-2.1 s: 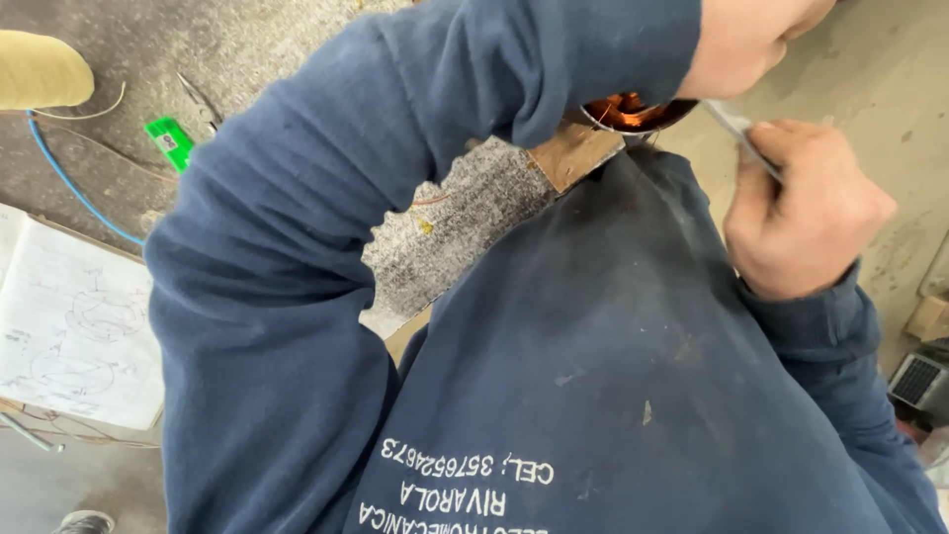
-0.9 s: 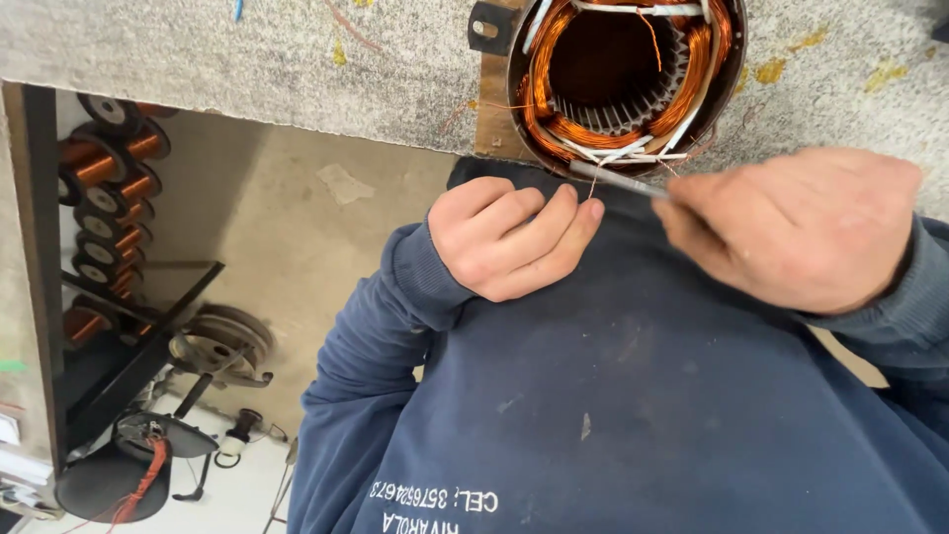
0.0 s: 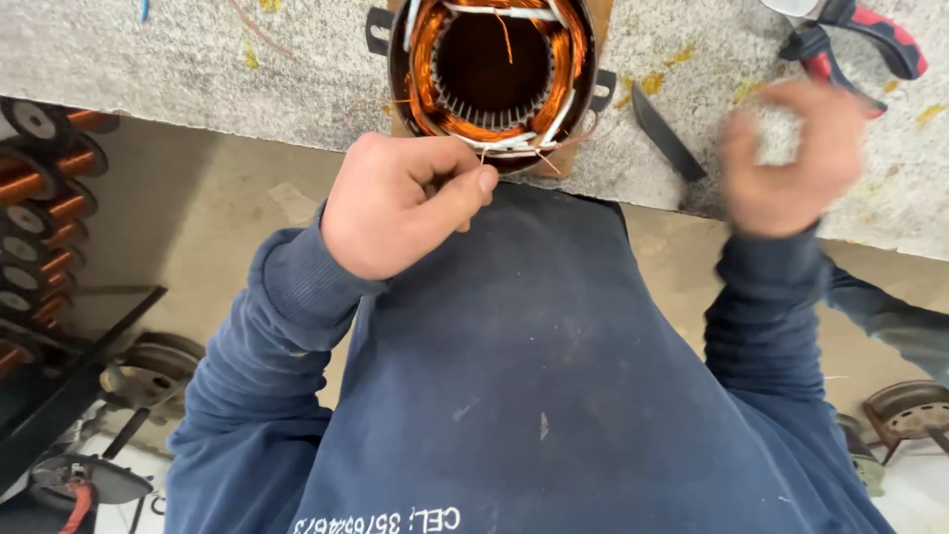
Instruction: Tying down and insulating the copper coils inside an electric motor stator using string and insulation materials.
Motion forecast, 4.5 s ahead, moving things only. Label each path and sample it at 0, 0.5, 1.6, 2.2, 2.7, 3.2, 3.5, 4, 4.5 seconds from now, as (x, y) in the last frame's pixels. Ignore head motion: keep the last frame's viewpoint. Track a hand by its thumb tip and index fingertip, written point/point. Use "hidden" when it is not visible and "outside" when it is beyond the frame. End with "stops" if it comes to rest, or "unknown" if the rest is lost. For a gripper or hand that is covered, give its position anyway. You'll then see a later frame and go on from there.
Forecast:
red and black cutting pliers: (833, 33) (805, 179) (562, 204) (565, 197) (575, 196) (631, 260) (737, 140) (762, 46) (762, 46)
left hand: (482, 175)/(472, 196) (481, 199)/(482, 210) (472, 199)/(478, 207) (455, 225)/(439, 231) outside unknown
right hand: (730, 112)/(760, 94) (802, 171)/(794, 163) (573, 230)/(524, 181) (572, 208)/(556, 163) (588, 225)/(582, 173) (608, 250)/(637, 250) (708, 169)/(750, 168) (687, 109)/(706, 72) (598, 177)/(610, 86)

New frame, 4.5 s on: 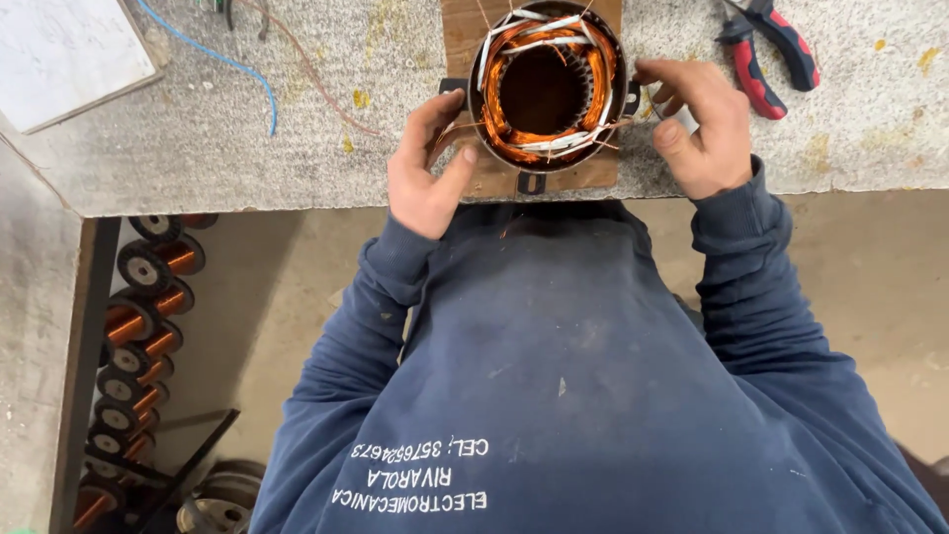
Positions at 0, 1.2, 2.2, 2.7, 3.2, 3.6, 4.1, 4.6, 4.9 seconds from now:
motor stator with copper coils: (547, 88) (537, 92) (561, 100) (564, 105) (566, 109) (557, 114) (547, 103) stops
metal scraping knife: (663, 108) (663, 108) (663, 108) (663, 108) (663, 108) (663, 108) (663, 108) (693, 123) (696, 133)
left hand: (466, 152)/(450, 94) (433, 90)/(423, 39) (575, 65)/(581, 52) unknown
right hand: (658, 127)/(646, 75) (637, 142)/(643, 134) (710, 110)/(715, 117) (744, 136)/(745, 139) (658, 55)/(653, 51) (632, 127)/(633, 128) (583, 228)/(574, 207) (706, 137)/(698, 116) (738, 134)/(730, 119)

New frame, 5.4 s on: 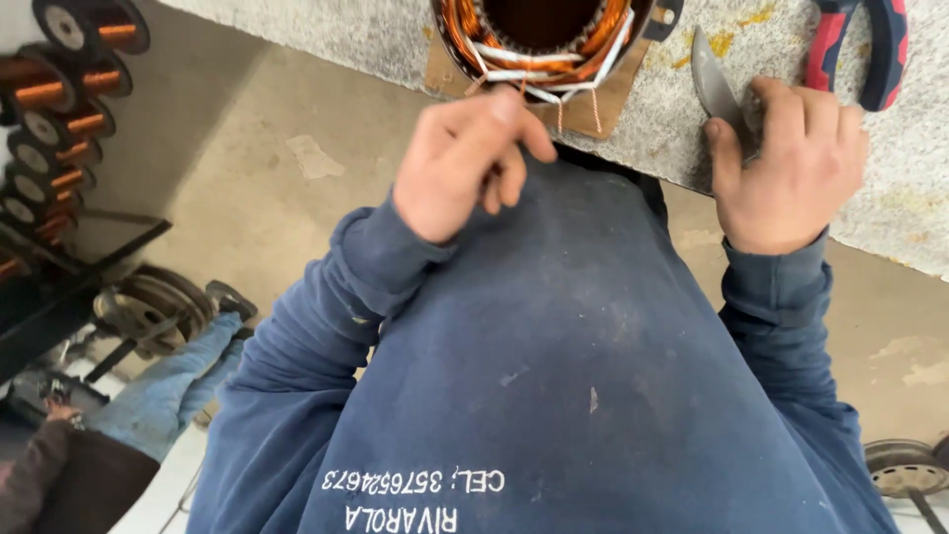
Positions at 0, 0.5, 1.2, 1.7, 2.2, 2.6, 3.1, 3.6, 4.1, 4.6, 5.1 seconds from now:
metal scraping knife: (728, 107) (781, 122) (585, 128) (590, 157) (597, 163) (590, 155) (612, 176) (690, 45) (647, 79) (638, 80) (680, 94)
left hand: (504, 99)/(540, 158) (520, 129)/(515, 177) (540, 138)/(547, 180) (541, 139)/(540, 178) (541, 145)/(539, 181) (539, 145)/(541, 182) (536, 164)/(538, 196) (529, 100)/(561, 149) (543, 127)/(552, 153) (543, 132)/(538, 156) (532, 148)/(527, 169)
right hand: (725, 148)/(753, 103) (757, 163)/(759, 149) (612, 128)/(565, 90) (666, 158)/(580, 109) (673, 156)/(587, 120) (659, 127)/(588, 87) (679, 172)/(609, 145) (657, 11)/outside (588, 74)/(574, 28) (591, 64)/(570, 19) (656, 100)/(639, 60)

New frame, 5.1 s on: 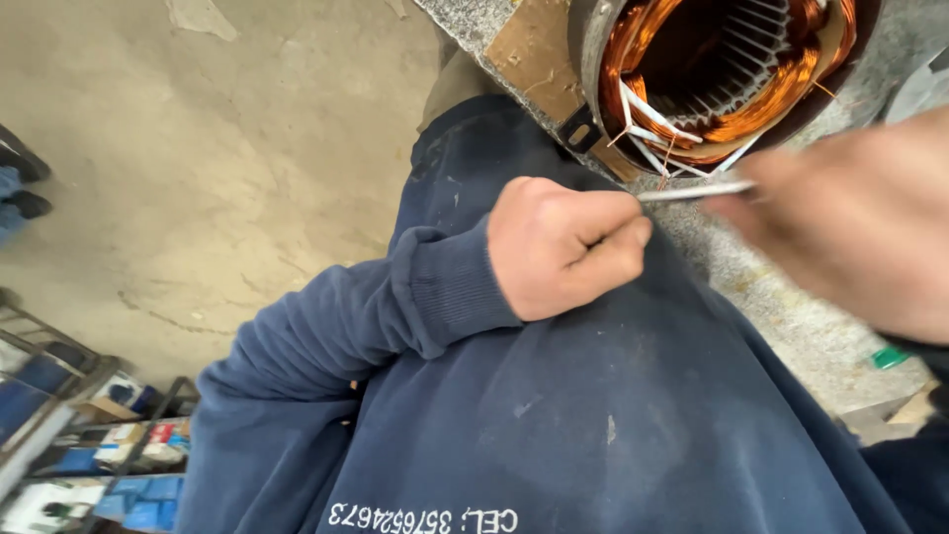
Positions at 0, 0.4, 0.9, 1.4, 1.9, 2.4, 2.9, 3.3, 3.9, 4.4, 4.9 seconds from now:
metal scraping knife: (719, 190) (764, 212) (670, 198) (658, 174) (646, 190) (628, 192) (637, 190) (640, 183) (641, 181) (645, 188) (738, 250)
left hand: (642, 238)/(620, 248) (693, 207)/(651, 205) (654, 194)/(648, 191) (638, 184)/(628, 183) (636, 181)/(622, 183) (623, 178)/(612, 180) (624, 182)/(609, 182) (620, 177)/(604, 180) (611, 182)/(596, 180) (614, 187)/(602, 185) (611, 206)/(604, 210)
right hand: (739, 219)/(750, 183) (741, 215)/(768, 197) (654, 239)/(697, 202) (628, 236)/(665, 194) (633, 246)/(674, 197) (605, 263)/(637, 216) (609, 243)/(653, 194) (614, 228)/(665, 189) (602, 244)/(645, 207) (618, 249)/(651, 217) (750, 273)/(775, 242)

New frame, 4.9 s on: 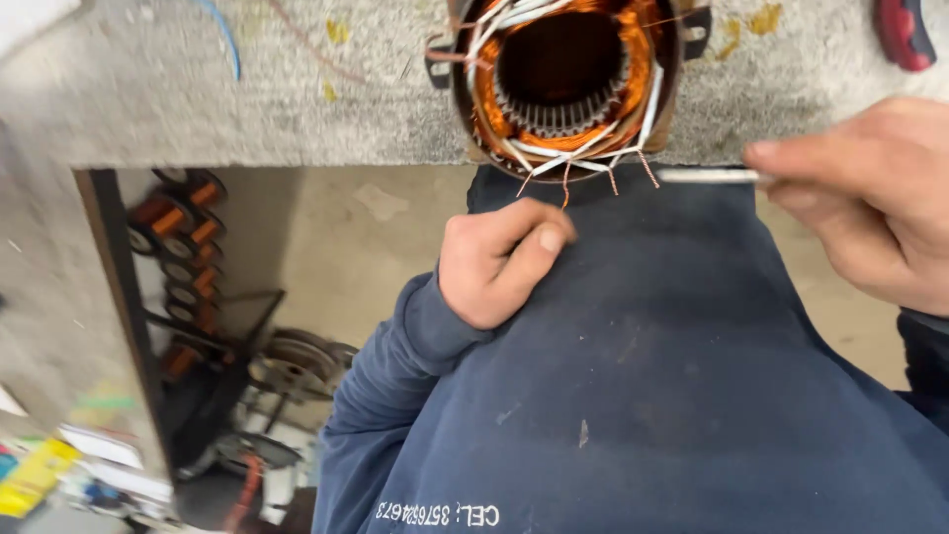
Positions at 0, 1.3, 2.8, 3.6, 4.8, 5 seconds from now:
metal scraping knife: (738, 175) (623, 188) (625, 122) (613, 130) (618, 115) (618, 125)
left hand: (556, 230)/(564, 231) (591, 212)/(588, 219) (570, 86)/(540, 101) (555, 85)/(535, 100) stops
right hand: (777, 186)/(771, 144) (695, 172)/(641, 136) (652, 131)/(643, 93) (644, 140)/(631, 105) (651, 129)/(635, 86) (652, 129)/(630, 86)

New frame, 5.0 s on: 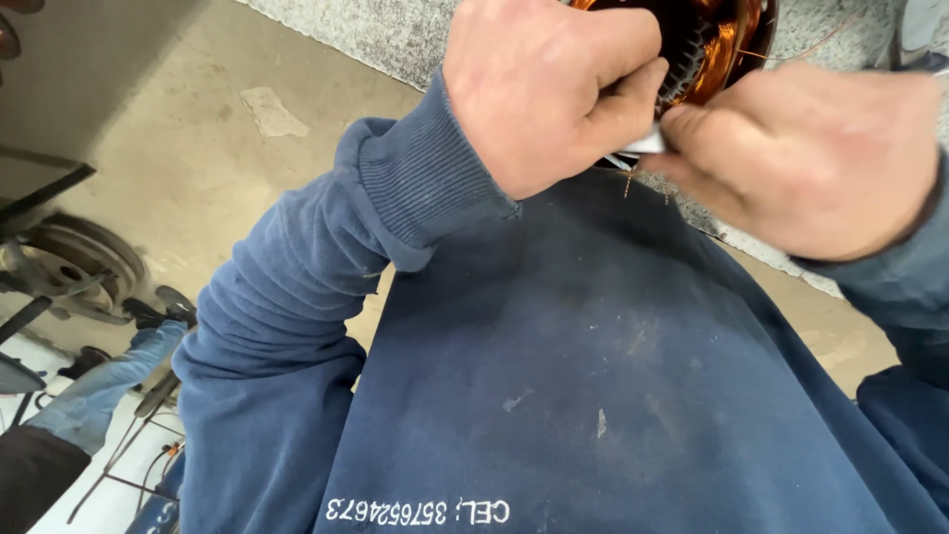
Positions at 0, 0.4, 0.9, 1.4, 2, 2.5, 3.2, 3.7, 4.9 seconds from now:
metal scraping knife: (652, 141) (814, 217) (552, 218) (552, 177) (564, 190) (558, 189) (561, 194) (566, 193) (596, 212)
left hand: (647, 71)/(615, 79) (645, 86)/(634, 81) (599, 132)/(640, 117) (569, 143)/(602, 144) (562, 149)/(578, 144) (562, 153)/(572, 149) (553, 149)/(567, 149) (554, 156)/(571, 156) (557, 163)/(576, 149)
right hand: (675, 158)/(687, 110) (774, 242)/(802, 215) (532, 231)/(569, 206) (520, 226)/(572, 202) (531, 233)/(580, 209) (526, 232)/(570, 207) (534, 241)/(575, 211) (545, 246)/(574, 213) (575, 229)/(607, 226)

